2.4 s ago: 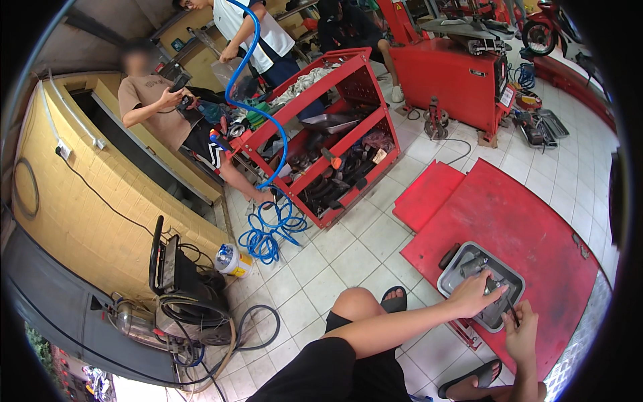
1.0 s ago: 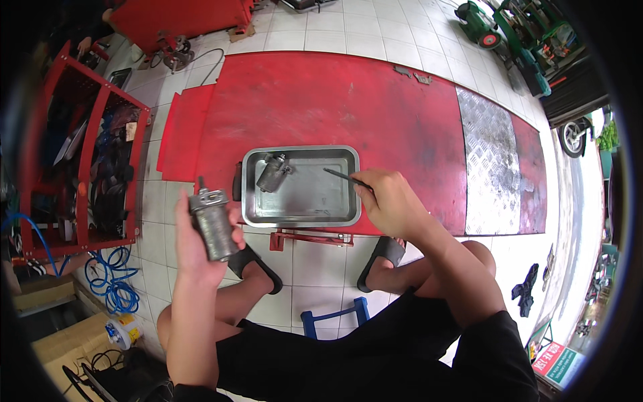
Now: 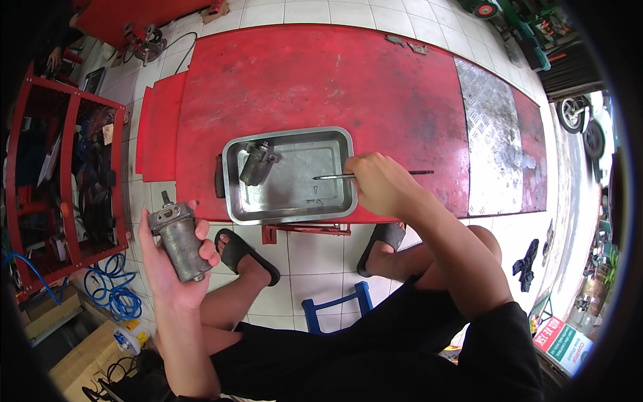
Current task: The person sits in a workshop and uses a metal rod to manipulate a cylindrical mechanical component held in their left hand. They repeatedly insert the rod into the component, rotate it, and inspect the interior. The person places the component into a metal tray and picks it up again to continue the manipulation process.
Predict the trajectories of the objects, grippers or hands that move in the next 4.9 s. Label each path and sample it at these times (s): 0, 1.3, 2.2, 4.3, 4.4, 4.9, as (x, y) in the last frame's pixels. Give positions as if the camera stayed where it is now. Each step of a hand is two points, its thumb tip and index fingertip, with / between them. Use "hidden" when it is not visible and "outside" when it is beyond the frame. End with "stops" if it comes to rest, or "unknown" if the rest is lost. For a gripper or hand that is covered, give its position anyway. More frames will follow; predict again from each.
large cylindrical starter motor: (180, 240) (134, 219) (131, 224) hidden hidden (134, 229)
small cylindrical starter motor: (258, 164) (272, 152) (298, 172) (305, 176) stops
thin dark metal rod: (374, 175) (300, 121) (324, 147) (352, 200) (353, 199) (346, 161)
left hand: (145, 210)/(193, 202) (105, 202)/(132, 194) (108, 208)/(139, 195) (104, 244)/(114, 231) (104, 239)/(116, 226) (116, 215)/(139, 204)
right hand: (366, 183)/(356, 177) (287, 144)/(307, 128) (310, 165)/(328, 156) (343, 210)/(356, 203) (348, 210)/(360, 203) (343, 177)/(347, 167)

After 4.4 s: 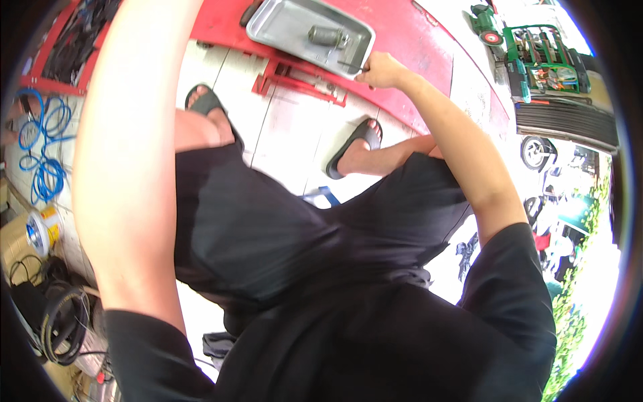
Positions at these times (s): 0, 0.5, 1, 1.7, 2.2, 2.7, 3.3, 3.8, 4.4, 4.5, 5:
small cylindrical starter motor: (328, 37) (328, 37) (328, 37) (337, 25) (369, 11) stops
thin dark metal rod: (364, 69) (365, 44) (358, 43) (354, 34) (370, 26) (375, 26) (403, 57) (365, 70) (385, 70) (381, 55) (332, 84)
rectangular metal tray: (310, 34) (310, 34) (310, 34) (310, 34) (310, 34) (310, 34) (310, 34) (322, 30) (350, 17) (352, 10) (361, 4)
right hand: (357, 75)/(366, 78) (360, 51)/(362, 50) (352, 50)/(355, 49) (349, 34)/(343, 36) (365, 12)/(353, 17) (370, 13)/(359, 17) (387, 50)/(387, 55) (352, 53)/(356, 66) (375, 53)/(379, 64) (373, 49)/(377, 57) (316, 83)/(318, 83)

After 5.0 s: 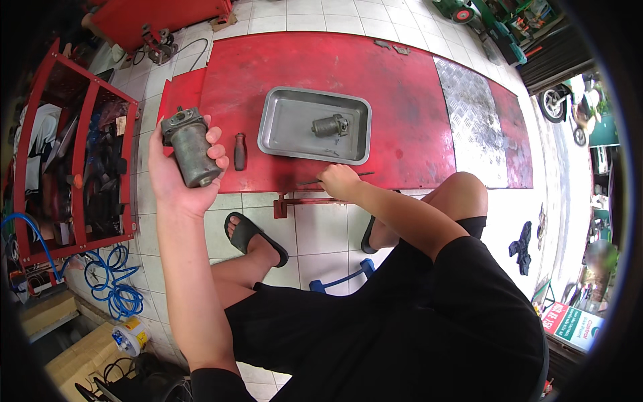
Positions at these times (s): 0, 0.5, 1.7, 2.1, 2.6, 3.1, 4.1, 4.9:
large cylindrical starter motor: (192, 148) (191, 146) (212, 135) (239, 129) (252, 157) (273, 163) (286, 169) (292, 171)
thin dark metal rod: (337, 178) (339, 152) hidden (347, 89) (343, 121) (363, 148) (391, 144) (393, 150)
left hand: (168, 122)/(210, 115) (166, 121)/(209, 113) (188, 104)/(228, 111) (212, 95)/(253, 108) (226, 124)/(262, 133) (247, 131)/(290, 138) (263, 132)/(295, 143) (273, 138)/(297, 148)
right hand: (323, 184)/(325, 182) (337, 157)/(335, 152) (325, 172)/(325, 160) (346, 97)/(339, 86) (344, 128)/(332, 123) (355, 145)/(335, 107) (363, 132)/(345, 148) (367, 129)/(352, 154)

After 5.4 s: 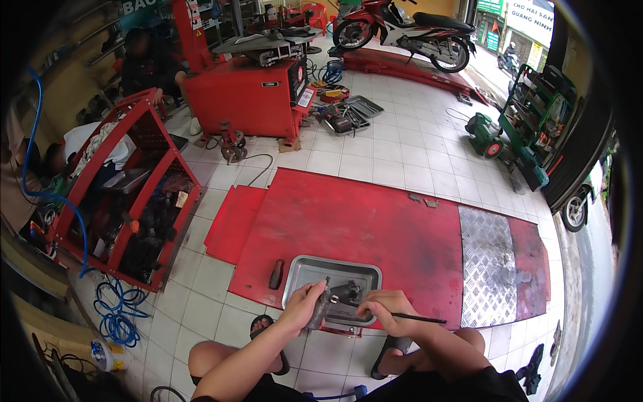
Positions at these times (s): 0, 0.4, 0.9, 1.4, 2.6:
thin dark metal rod: (396, 315) (365, 326) (383, 308) (385, 292) (390, 287)
right hand: (370, 304)/(361, 311) (357, 329)/(352, 325) (353, 306)/(353, 300) (354, 292)/(358, 286) (359, 296)/(361, 283)

